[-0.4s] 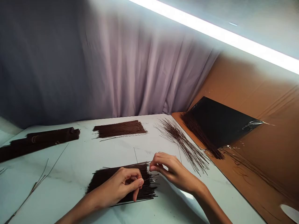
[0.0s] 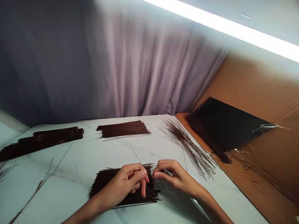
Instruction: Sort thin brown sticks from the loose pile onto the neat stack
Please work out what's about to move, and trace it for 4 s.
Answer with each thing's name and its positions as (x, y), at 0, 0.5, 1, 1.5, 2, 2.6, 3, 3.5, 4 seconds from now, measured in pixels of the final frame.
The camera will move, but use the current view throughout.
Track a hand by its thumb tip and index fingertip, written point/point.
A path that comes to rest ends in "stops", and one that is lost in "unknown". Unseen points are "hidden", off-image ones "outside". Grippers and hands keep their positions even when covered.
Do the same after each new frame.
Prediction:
thin brown stick: (137, 157) (143, 162) (136, 153) (128, 156) (131, 159) (137, 167) (144, 160) (147, 159) (143, 159)
thin brown stick: (149, 170) (151, 175) (152, 165) (153, 167) (151, 170) (149, 168) (157, 163) (156, 162) (155, 161)
left hand: (148, 170)/(147, 184) (150, 180)/(143, 196) (146, 165)/(144, 178) (150, 167)/(143, 174) (150, 171)/(142, 177) (147, 171)/(140, 178) (145, 169)/(138, 176) (146, 169)/(142, 179) (143, 165)/(142, 176)
right hand: (153, 175)/(154, 181) (156, 175)/(154, 179) (158, 170)/(156, 174) (163, 161)/(163, 166) (163, 159)/(149, 153) (156, 162)/(149, 163) (163, 152)/(160, 148) (162, 153)/(163, 146) (167, 149)/(168, 143)

